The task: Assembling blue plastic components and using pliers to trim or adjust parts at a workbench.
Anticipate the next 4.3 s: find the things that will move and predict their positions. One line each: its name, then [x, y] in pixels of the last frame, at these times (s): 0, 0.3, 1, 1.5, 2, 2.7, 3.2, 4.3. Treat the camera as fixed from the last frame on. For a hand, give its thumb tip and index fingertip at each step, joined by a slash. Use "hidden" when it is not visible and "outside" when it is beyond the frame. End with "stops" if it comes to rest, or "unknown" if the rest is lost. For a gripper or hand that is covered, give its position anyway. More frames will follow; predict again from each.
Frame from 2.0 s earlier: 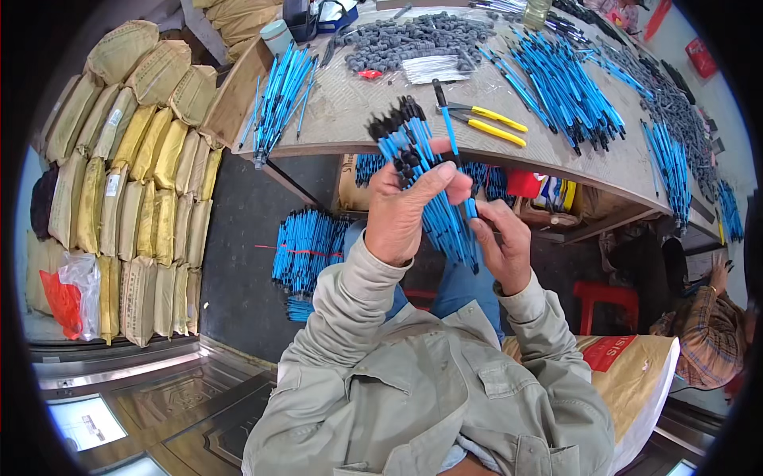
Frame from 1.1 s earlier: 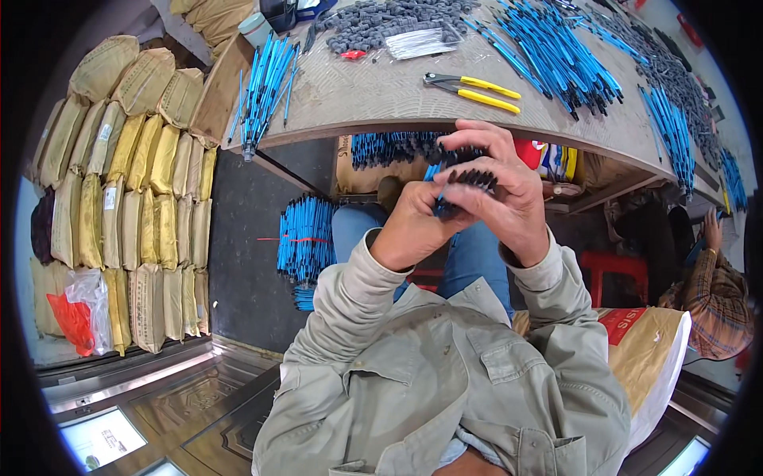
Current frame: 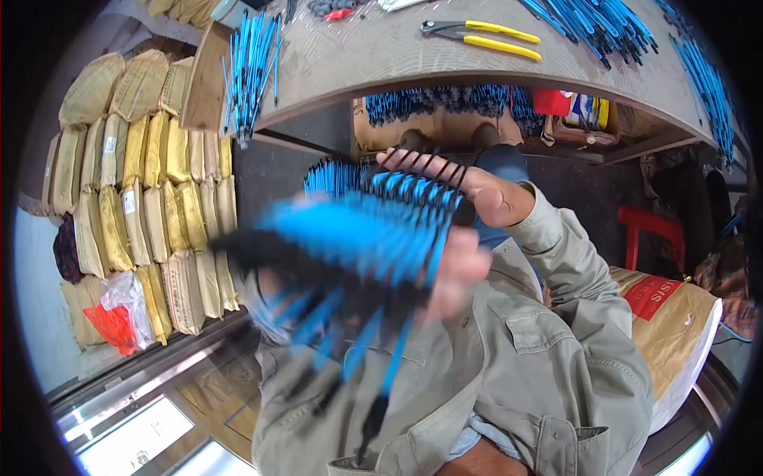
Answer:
bundle of blue and black umbrella ribs: [370, 244] [401, 173] [397, 78] [398, 68] [392, 69] stops
thin silver wire: hidden hidden hidden hidden [405, 46] [413, 40] [410, 40] [417, 34]
left hand: [345, 230]/[437, 197] [399, 168]/[442, 170] [423, 104]/[431, 87] [415, 79]/[427, 65] [405, 86]/[413, 66] [392, 91]/[403, 70] [392, 85]/[404, 63] [398, 91]/[403, 65]
right hand: [462, 196]/[412, 191] [463, 51]/[387, 75] outside outside [455, 57]/[437, 36] [463, 59]/[448, 35] [461, 50]/[433, 31] [456, 46]/[431, 23]

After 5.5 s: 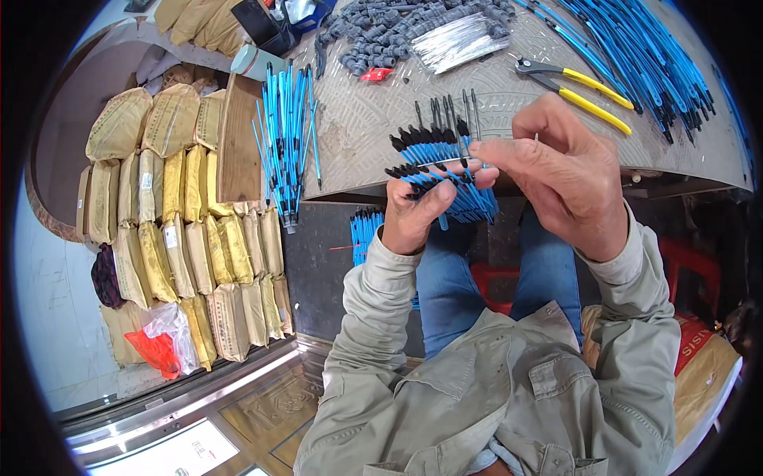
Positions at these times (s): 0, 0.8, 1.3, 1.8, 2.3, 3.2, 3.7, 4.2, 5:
thin silver wire: [459, 158] [447, 161] [443, 169] [437, 173] [436, 143] [416, 154] [418, 156] stops
left hand: [449, 192]/[460, 164] [449, 187]/[463, 161] [455, 193]/[467, 171] [479, 197]/[478, 177] [476, 182]/[483, 167] [471, 186]/[473, 173] [472, 188]/[474, 182] stops
right hand: [514, 163]/[484, 152] [508, 167]/[476, 151] [496, 172]/[481, 159] [491, 155]/[467, 139] [451, 34]/[455, 36] [483, 110]/[471, 103] [487, 109]/[481, 106] [478, 117]/[479, 121] [466, 120]/[451, 124]

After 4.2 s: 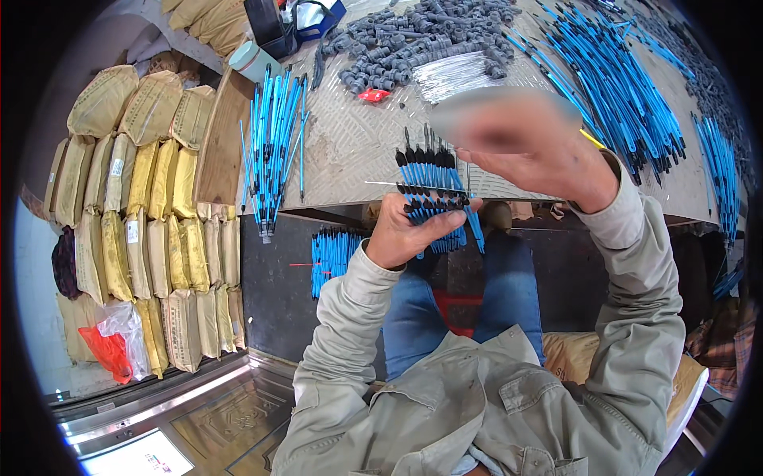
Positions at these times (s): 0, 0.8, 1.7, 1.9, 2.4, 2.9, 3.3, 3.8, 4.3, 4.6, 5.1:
bundle of blue and black umbrella ribs: [434, 190] [433, 188] [431, 188] [431, 188] [432, 189] [433, 190] [433, 195] [430, 200] [430, 202] [427, 207] [421, 210]
thin silver wire: [417, 187] [415, 182] [410, 181] [409, 182] [410, 181] [413, 183] [413, 191] [413, 201] [414, 210] [413, 214] [407, 220]
thin silver wire: hidden [449, 142] [454, 145] [452, 146] [443, 149] [439, 152] [435, 152] hidden hidden hidden [410, 183]
left hand: [460, 218]/[462, 211] [460, 218]/[460, 213] [457, 216]/[461, 200] [456, 217]/[460, 201] [451, 219]/[455, 205] [455, 222]/[459, 201] [457, 225]/[463, 199] [454, 230]/[460, 204] [453, 237]/[457, 213] [453, 238]/[463, 215] [442, 247]/[454, 226]
right hand: [477, 150]/[477, 154] [465, 151]/[451, 153] [468, 152]/[460, 152] [465, 150]/[459, 151] [455, 156]/[449, 154] [445, 165]/[448, 154] [445, 166]/[446, 156] [437, 163]/[434, 151] [435, 170]/[429, 157] [433, 189]/[428, 173] [418, 194]/[425, 183]

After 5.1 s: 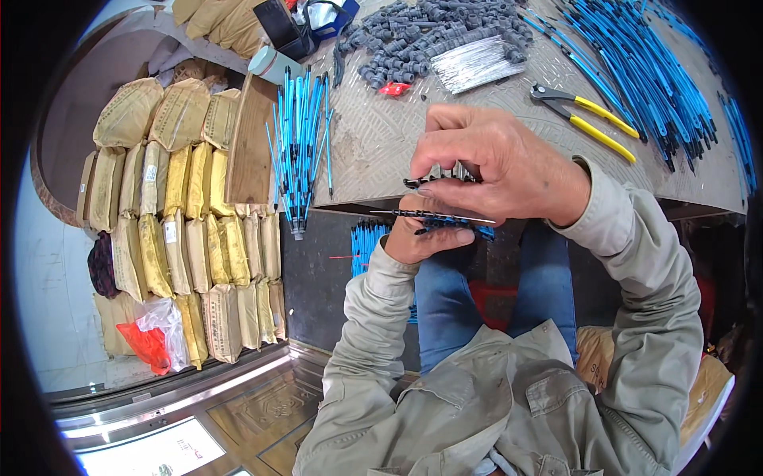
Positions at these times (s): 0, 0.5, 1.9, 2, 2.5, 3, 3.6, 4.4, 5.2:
bundle of blue and black umbrella ribs: [446, 205] [457, 196] [474, 229] [477, 233] [469, 238] [459, 227] [468, 230] [468, 233] [462, 216]
thin silver wire: [432, 215] [450, 213] [471, 297] [470, 301] [466, 308] [460, 292] [459, 304] [457, 299] [461, 237]
thin silver wire: [427, 180] [446, 167] [479, 258] [481, 266] [479, 281] [471, 252] [471, 259] [467, 266] [457, 199]
left hand: [469, 242]/[480, 220] [483, 235]/[494, 210] [488, 254]/[507, 233] [487, 257]/[508, 236] [490, 260]/[507, 249] [478, 264]/[496, 245] [480, 281]/[502, 252] [483, 273]/[503, 244] [465, 267]/[490, 227]
right hand: [436, 190]/[442, 179] [495, 182]/[503, 171] [481, 216]/[455, 170] [482, 219]/[456, 172] [483, 222]/[455, 164] [491, 209]/[463, 145] [484, 221]/[455, 162] [477, 219]/[448, 172] [468, 182]/[447, 160]

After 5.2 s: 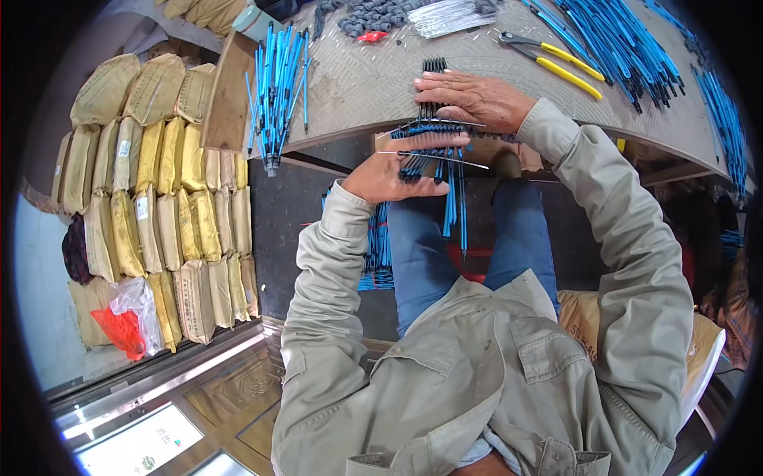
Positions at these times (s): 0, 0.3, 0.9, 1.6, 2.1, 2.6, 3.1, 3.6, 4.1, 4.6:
bundle of blue and black umbrella ribs: [436, 143] [439, 137] [439, 137] [452, 154] [448, 153] [446, 157] [447, 157] [443, 160] [453, 155] [457, 153]
thin silver wire: [436, 157] [440, 142] [447, 137] [464, 172] [461, 184] [459, 192] [460, 194] [455, 198] [467, 192] [486, 185]
thin silver wire: [432, 120] [425, 118] [427, 115] [457, 148] [454, 170] [452, 176] [451, 179] [445, 184] [461, 177] [478, 170]
left hand: [442, 189]/[464, 146] [426, 196]/[439, 142] [390, 196]/[386, 126] [428, 148]/[464, 101] [423, 146]/[459, 101] [418, 155]/[461, 101] [419, 150]/[458, 101] [419, 147]/[458, 102] [425, 155]/[458, 100] [425, 158]/[460, 100]
right hand: [441, 115]/[420, 97] [439, 112]/[420, 96] [441, 103]/[422, 87] [446, 17]/[440, 25] [453, 0]/[459, 2] [462, 5]/[464, 6] [498, 73]/[490, 72] [492, 66]/[485, 66] [482, 60]/[476, 60] [484, 62]/[479, 59]

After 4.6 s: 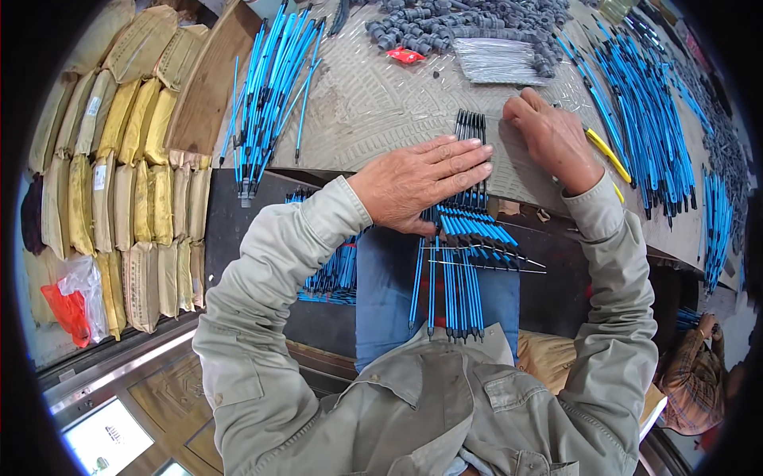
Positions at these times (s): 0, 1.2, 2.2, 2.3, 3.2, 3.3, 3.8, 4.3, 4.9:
bundle of blue and black umbrella ribs: [465, 224] [469, 230] [453, 222] [454, 223] [467, 204] [469, 205] [469, 208] [529, 330] [505, 320]
thin silver wire: [491, 112] [479, 116] [473, 108] [474, 109] [473, 114] [477, 114] [474, 113] [594, 255] [530, 258]
left hand: [426, 216]/[486, 167] [431, 218]/[495, 174] [465, 212]/[485, 144] [467, 214]/[487, 143] [485, 208]/[487, 166] [485, 207]/[488, 165] [472, 193]/[473, 162] [523, 342]/[536, 317] [496, 275]/[500, 261]
right hand: [520, 124]/[516, 120] [514, 129]/[511, 124] [469, 248]/[473, 245] [470, 246]/[475, 243] [598, 223]/[630, 157] [540, 221]/[573, 153] [462, 182]/[458, 164] [543, 324]/[533, 299] [501, 295]/[492, 285]

